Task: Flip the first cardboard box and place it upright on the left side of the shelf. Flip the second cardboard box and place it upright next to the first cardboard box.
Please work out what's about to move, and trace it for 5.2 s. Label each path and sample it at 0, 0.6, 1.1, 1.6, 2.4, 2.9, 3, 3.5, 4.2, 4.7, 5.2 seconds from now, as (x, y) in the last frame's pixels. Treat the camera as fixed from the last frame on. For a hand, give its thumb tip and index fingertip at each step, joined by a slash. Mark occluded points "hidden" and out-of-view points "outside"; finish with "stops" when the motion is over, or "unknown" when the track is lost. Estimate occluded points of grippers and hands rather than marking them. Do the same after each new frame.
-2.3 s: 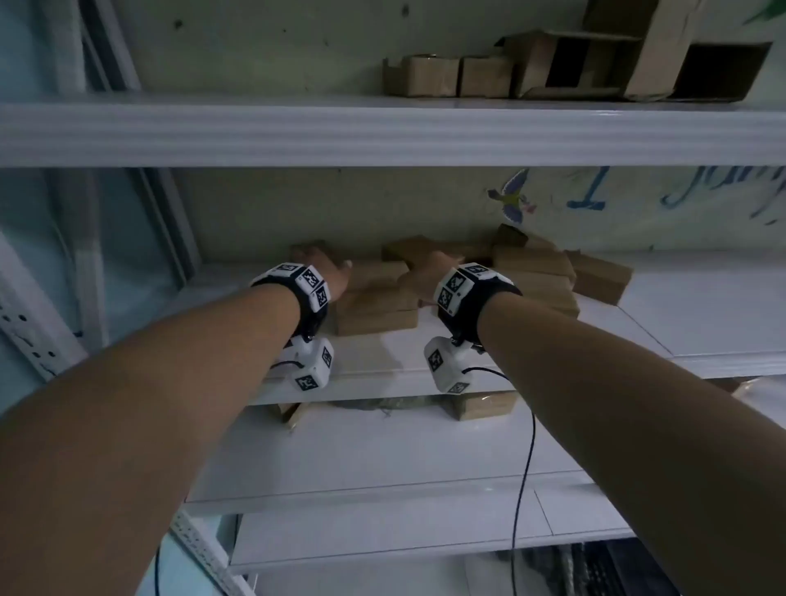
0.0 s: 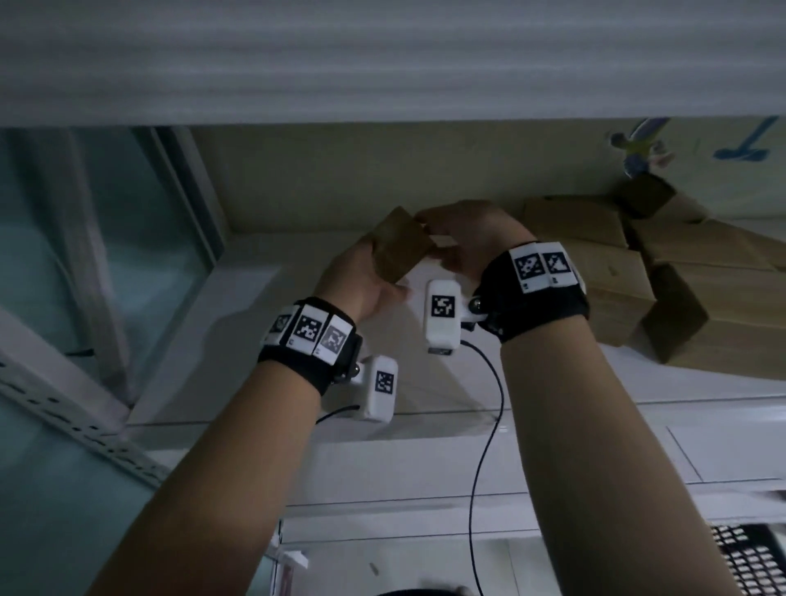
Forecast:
small narrow cardboard box with white label: (400, 242) (377, 211) (356, 232) (315, 184) (342, 198) (346, 195) (347, 195) (355, 199) (342, 186) stops
taped cardboard box with pale label: (610, 290) (610, 290) (610, 290) (610, 290) (610, 290) (610, 290) (610, 290) (610, 290) (610, 290) (590, 278) (549, 278)
left hand: (416, 290)/(392, 259) (363, 163)/(359, 197) (326, 216)/(334, 236) (298, 151)/(304, 154) (331, 188)/(332, 167) (348, 187)/(331, 166) (350, 187)/(329, 164) (379, 173)/(350, 151) (542, 221)/(523, 233) (554, 255)/(498, 243) (508, 260)/(477, 245)
right hand: (425, 218)/(415, 223) (392, 227)/(393, 227) (358, 213)/(376, 216) (318, 189)/(330, 170) (342, 209)/(360, 183) unknown

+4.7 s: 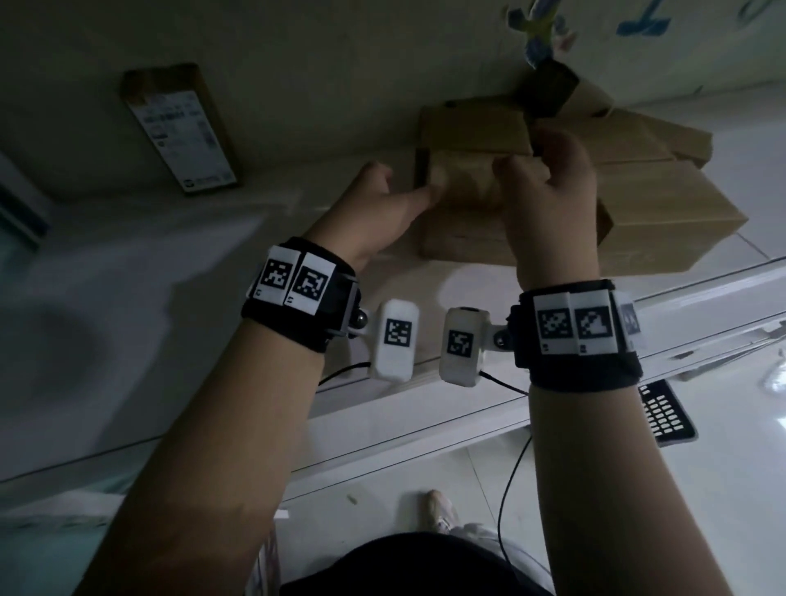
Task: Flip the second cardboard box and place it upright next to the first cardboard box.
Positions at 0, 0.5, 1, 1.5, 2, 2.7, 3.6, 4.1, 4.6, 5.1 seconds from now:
taped cardboard box with pale label: (473, 206) (419, 216) (296, 180) (209, 214) (224, 216) (207, 191) (228, 209) (277, 226) (271, 168) (263, 133)
left hand: (449, 176)/(392, 169) (395, 191)/(361, 177) (281, 143)/(240, 122) (254, 216)/(135, 163) (202, 195)/(147, 162) (210, 217)/(210, 198) (233, 212)/(156, 155) (226, 211)/(216, 159) (173, 159)/(182, 127) (182, 107)/(192, 78)
right hand: (501, 153)/(518, 125) (455, 183)/(494, 164) (332, 227)/(373, 154) (312, 190)/(291, 226) (261, 259)/(285, 181) (328, 157)/(278, 175) (310, 257)/(311, 153) (263, 234)/(282, 189) (250, 182)/(280, 152) (244, 158)/(292, 102)

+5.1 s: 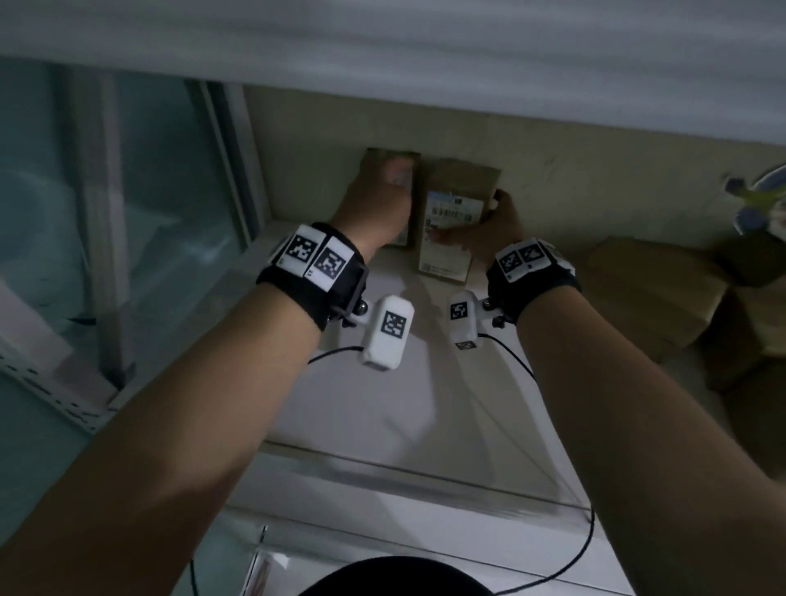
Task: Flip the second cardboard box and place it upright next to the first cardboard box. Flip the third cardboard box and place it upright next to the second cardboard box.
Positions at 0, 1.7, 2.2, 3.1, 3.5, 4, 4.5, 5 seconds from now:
taped cardboard box with pale label: (453, 220) (466, 205) stops
medium cardboard box with white label: (651, 292) (651, 292) (659, 299) (625, 276) (591, 273) (540, 279) (574, 281) (561, 294)
left hand: (410, 188)/(422, 167) (492, 288)/(494, 258) (597, 294)/(588, 260) (571, 231)/(586, 238) (588, 249)/(609, 228) (525, 251)/(501, 221) (553, 262)/(516, 241) (568, 345)/(467, 193)
right hand: (427, 233)/(481, 200) (546, 301)/(580, 291) unknown

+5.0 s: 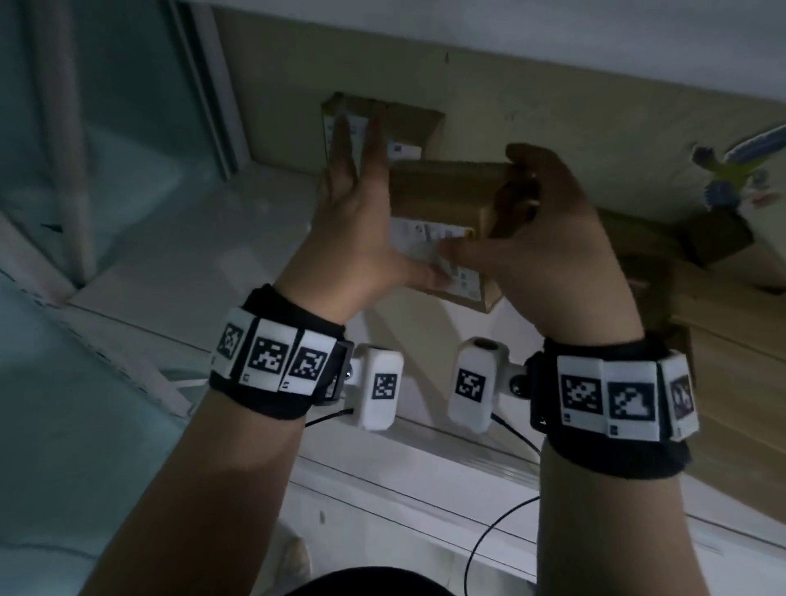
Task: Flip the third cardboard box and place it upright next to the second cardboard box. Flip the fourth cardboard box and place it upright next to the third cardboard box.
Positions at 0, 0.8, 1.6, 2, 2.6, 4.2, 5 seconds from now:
medium cardboard box with white label: (440, 231) (439, 238) (475, 180) (464, 173) (465, 171) (519, 174) (519, 174)
small slim cardboard box with white label: (639, 237) (639, 237) (639, 237) (639, 237) (639, 237) (635, 245) (606, 236)
left hand: (452, 284)/(376, 130) (441, 184)/(434, 214) (439, 180)/(432, 159) (419, 161)/(411, 164) (437, 178)/(420, 135) (651, 204)/(639, 210) unknown
right hand: (446, 241)/(511, 144) (456, 217)/(505, 196) (473, 185)/(524, 155) (465, 187)/(510, 166) (476, 170)/(530, 175) (673, 249)/(673, 240) (671, 242)/(653, 244)

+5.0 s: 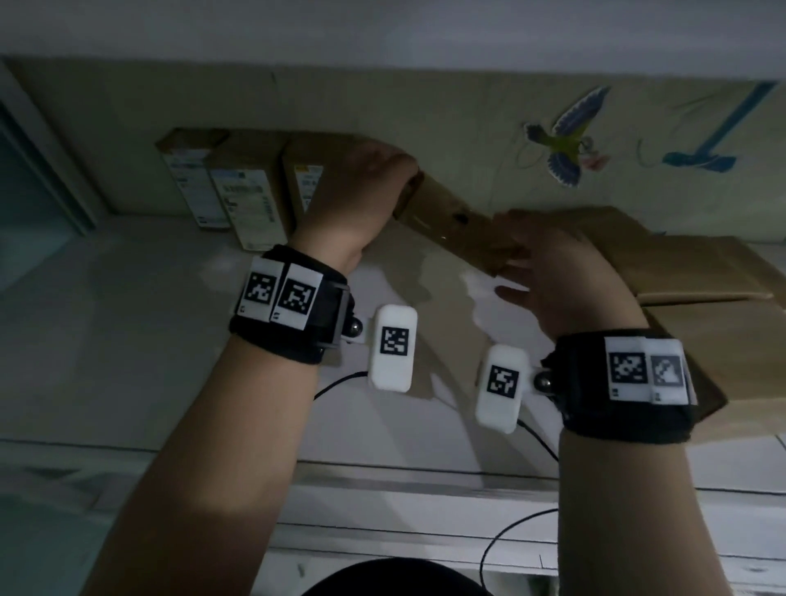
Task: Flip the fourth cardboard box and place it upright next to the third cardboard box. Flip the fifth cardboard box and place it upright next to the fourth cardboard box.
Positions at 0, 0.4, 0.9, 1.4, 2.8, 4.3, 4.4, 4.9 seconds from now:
small slim cardboard box with white label: (454, 224) (440, 238) (471, 246) (511, 256) (412, 196) (411, 185) stops
large cardboard box with white and yellow label: (725, 366) (725, 366) (725, 366) (725, 366) (725, 366) (725, 366) (725, 366) (686, 371)
right hand: (499, 218)/(494, 223) (478, 267)/(480, 243) (506, 298)/(513, 259) (571, 239)/(497, 286) (407, 203)/(447, 172) (468, 248)/(510, 212) (500, 259)/(536, 217) (721, 311)/(716, 286)

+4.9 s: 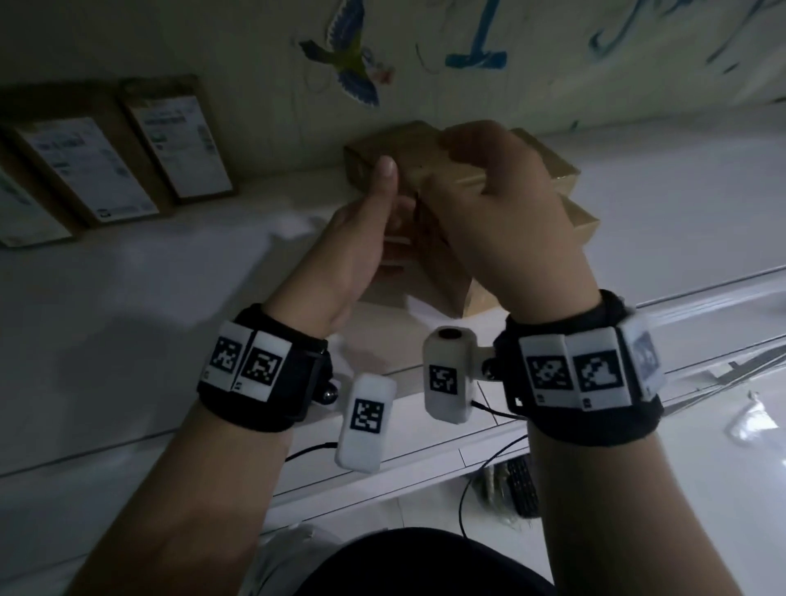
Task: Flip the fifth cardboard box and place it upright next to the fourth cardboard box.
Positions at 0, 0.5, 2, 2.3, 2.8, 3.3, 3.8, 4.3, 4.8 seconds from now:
large cardboard box with white and yellow label: (479, 252) (457, 244) (285, 156) (290, 187) (310, 177) (331, 146) (338, 198) (317, 201) (292, 159)
left hand: (384, 156)/(427, 206) (477, 233)/(443, 227) (243, 129)/(208, 95) (257, 159)/(215, 110) (246, 150)/(233, 134) (288, 194)/(264, 157) (298, 229)/(318, 186) (238, 165)/(296, 181) (174, 93)/(200, 126)
right hand: (438, 177)/(440, 157) (488, 210)/(526, 184) (282, 209)/(306, 191) (315, 197)/(312, 204) (339, 125)/(307, 135) (318, 169)/(334, 129) (358, 154)/(334, 153) (311, 242)/(347, 201) (236, 154)/(300, 107)

